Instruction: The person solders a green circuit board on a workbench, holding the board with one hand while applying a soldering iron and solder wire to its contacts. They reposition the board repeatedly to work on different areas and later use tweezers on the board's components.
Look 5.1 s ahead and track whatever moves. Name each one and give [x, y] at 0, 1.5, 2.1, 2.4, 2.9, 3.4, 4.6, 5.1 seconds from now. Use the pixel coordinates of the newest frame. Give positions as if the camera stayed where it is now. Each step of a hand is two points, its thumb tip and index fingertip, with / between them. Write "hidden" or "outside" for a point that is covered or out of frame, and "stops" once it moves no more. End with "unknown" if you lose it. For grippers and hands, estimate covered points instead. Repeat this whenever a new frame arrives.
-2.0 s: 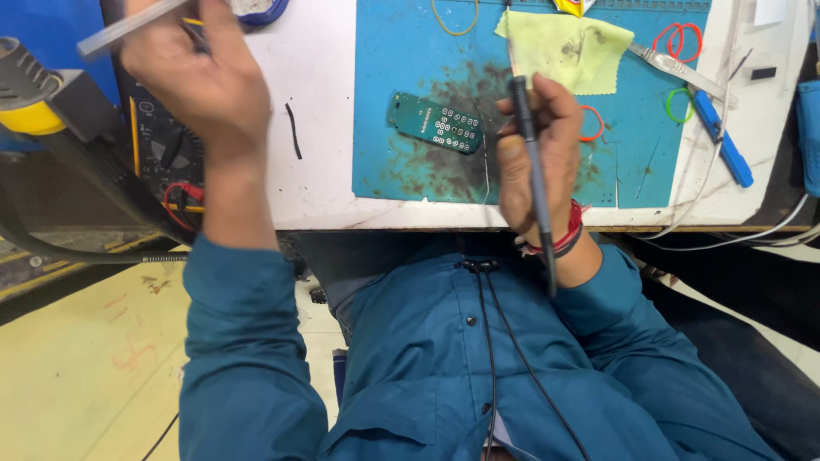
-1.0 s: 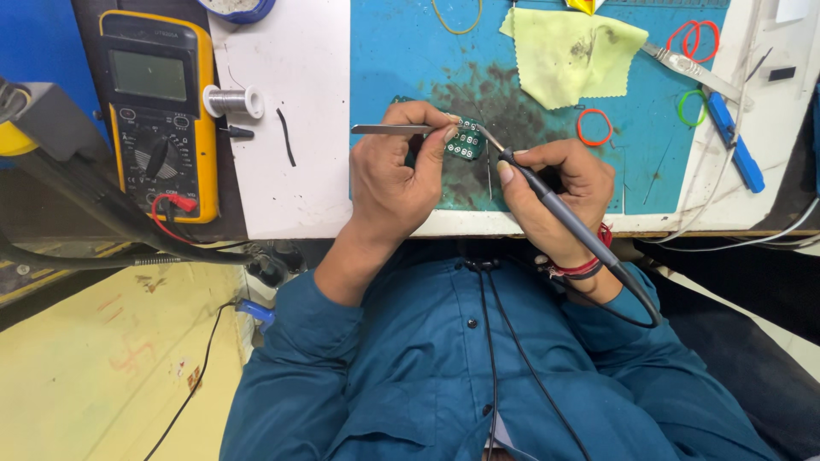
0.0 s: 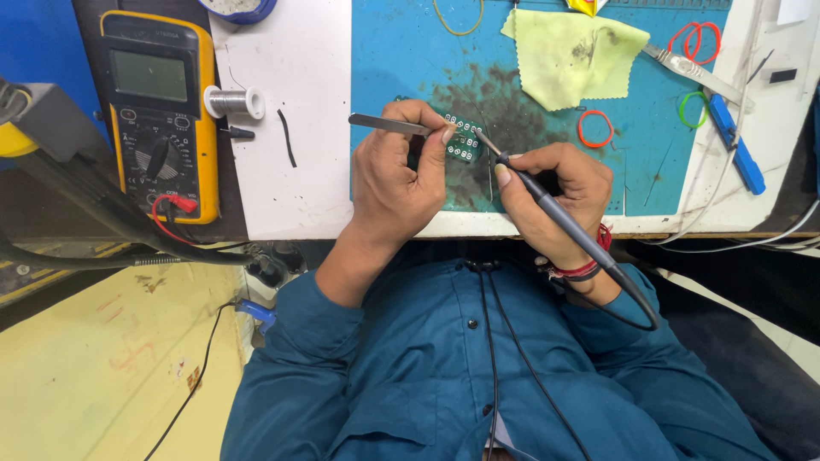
grey soldering iron: [561, 219] [560, 217] [564, 219] [565, 218] [565, 218] [565, 218] [529, 216] [545, 204]
metal tweezers: [405, 127] [401, 123] [402, 122] [403, 121] [403, 121] [402, 122] [402, 127] [382, 133]
left hand: [448, 126]/[437, 123] [445, 126]/[433, 121] [445, 124]/[432, 118] [445, 124]/[433, 118] [444, 125]/[431, 117] [446, 124]/[433, 118] [444, 127]/[430, 124] [427, 128]/[415, 122]
right hand: [505, 169]/[516, 161] [504, 167]/[515, 162] [503, 167]/[514, 162] [505, 167]/[516, 160] [505, 166]/[515, 158] [506, 165]/[516, 160] [479, 174]/[491, 140] [501, 168]/[531, 121]

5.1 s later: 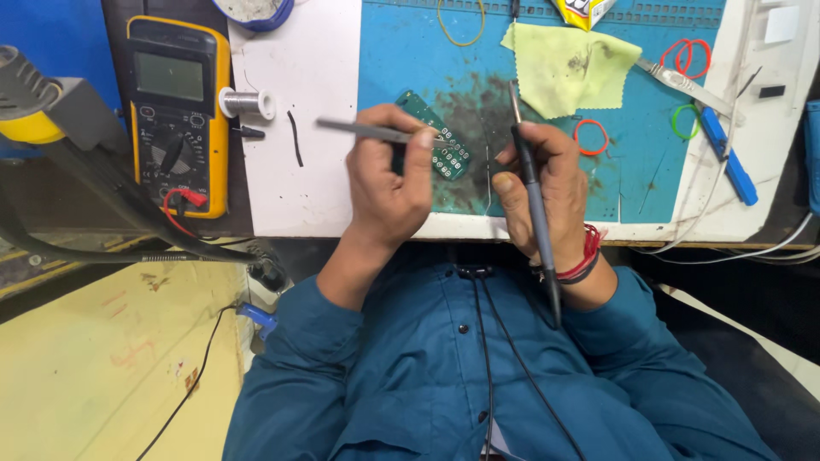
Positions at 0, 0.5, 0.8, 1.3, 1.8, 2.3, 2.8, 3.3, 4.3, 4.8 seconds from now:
green circuit board: [433, 136] [439, 123] stops
grey soldering iron: [536, 205] [515, 215] [539, 203] [553, 227] stops
metal tweezers: [381, 133] [391, 147] [368, 135] [394, 134] stops
left hand: [423, 129]/[412, 124] [429, 146]/[409, 130] [413, 132]/[398, 119] [433, 134]/[421, 126] stops
right hand: [494, 169]/[523, 126] [479, 174]/[482, 154] [505, 169]/[527, 142] [497, 181]/[507, 178] stops

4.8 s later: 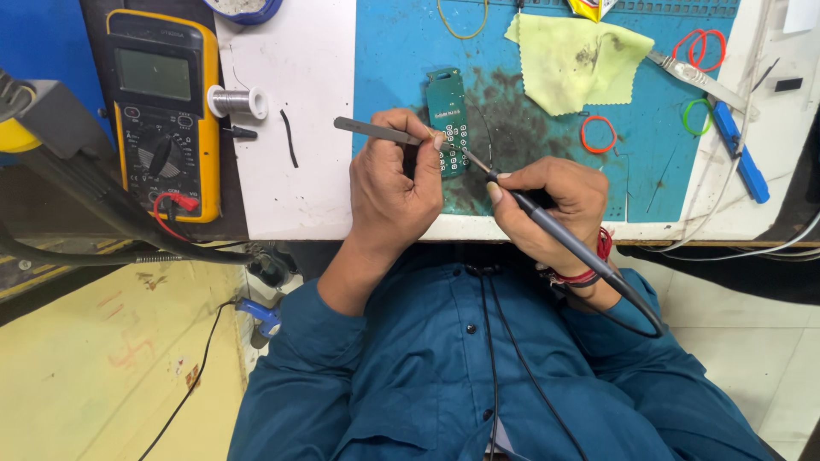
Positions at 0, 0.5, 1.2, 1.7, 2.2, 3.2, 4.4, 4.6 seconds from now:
green circuit board: [447, 123] [447, 123] [448, 123] [450, 131] [471, 172] [457, 151] [448, 140] [453, 144]
grey soldering iron: [559, 233] [560, 234] [561, 234] [559, 237] [480, 220] [555, 227] stops
metal tweezers: [392, 134] [391, 135] [392, 135] [383, 136] [307, 172] [367, 152] [388, 141] [388, 143]
left hand: [437, 136]/[422, 128] [436, 136]/[421, 130] [435, 136]/[420, 128] [428, 140]/[417, 135] [353, 155]/[334, 154] [420, 148]/[416, 146] [430, 139]/[416, 131] [428, 141]/[417, 134]
right hand: [498, 186]/[509, 181] [499, 185]/[509, 182] [500, 185]/[510, 182] [501, 194]/[508, 188] [440, 219]/[485, 159] [504, 181]/[515, 171] [497, 167]/[508, 161] [498, 169]/[508, 163]

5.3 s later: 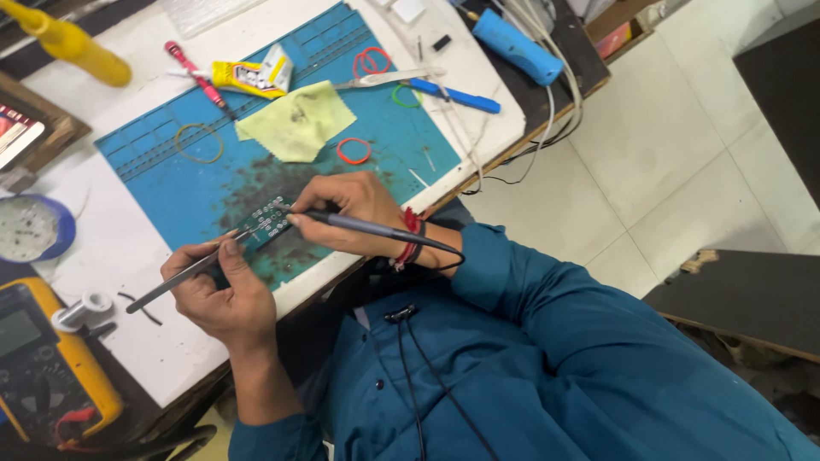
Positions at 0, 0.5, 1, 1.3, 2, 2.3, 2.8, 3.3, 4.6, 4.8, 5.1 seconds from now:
green circuit board: [260, 225] [258, 218] [253, 213] [253, 211] [234, 210] stops
grey soldering iron: [363, 227] [354, 223] [348, 218] [347, 216] [349, 210] stops
metal tweezers: [187, 273] [189, 262] [184, 258] [183, 259] [192, 248] [194, 248] [194, 249] [193, 248] [200, 246] stops
left hand: [222, 242]/[211, 251] [225, 233]/[213, 241] [221, 227]/[208, 238] [221, 230]/[208, 237] [222, 224]/[204, 225] [223, 223]/[205, 225] [225, 225]/[207, 226] [225, 224]/[207, 225] [227, 220]/[215, 220] stops
right hand: [295, 222]/[300, 210] [289, 218]/[296, 206] [282, 214]/[286, 201] [281, 215]/[285, 202] [291, 207]/[292, 197] [289, 207]/[290, 197] [286, 208]/[286, 197] [286, 210]/[286, 197] [280, 207]/[279, 194] stops

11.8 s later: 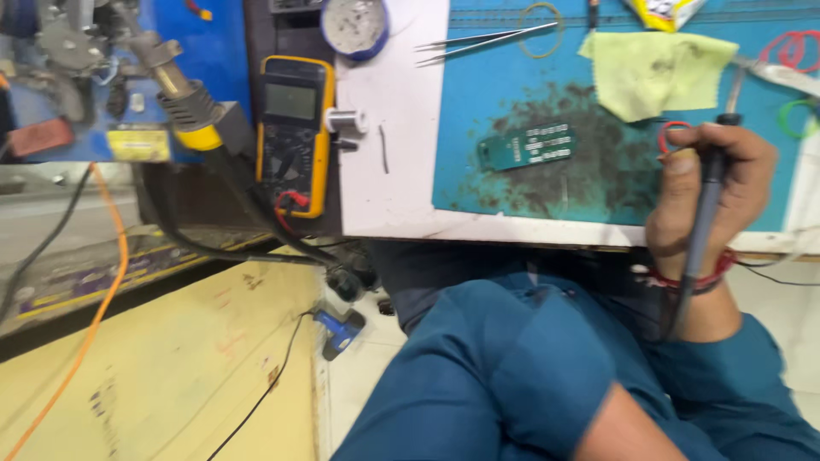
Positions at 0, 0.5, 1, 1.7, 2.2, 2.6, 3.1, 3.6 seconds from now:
grey soldering iron: [707, 211] [698, 216] [686, 213] [657, 220] [654, 217] stops
right hand: [678, 156]/[706, 139] [673, 151]/[694, 135] [639, 165]/[653, 150] [588, 163]/[604, 157] [586, 162]/[598, 158] [584, 160]/[598, 155] stops

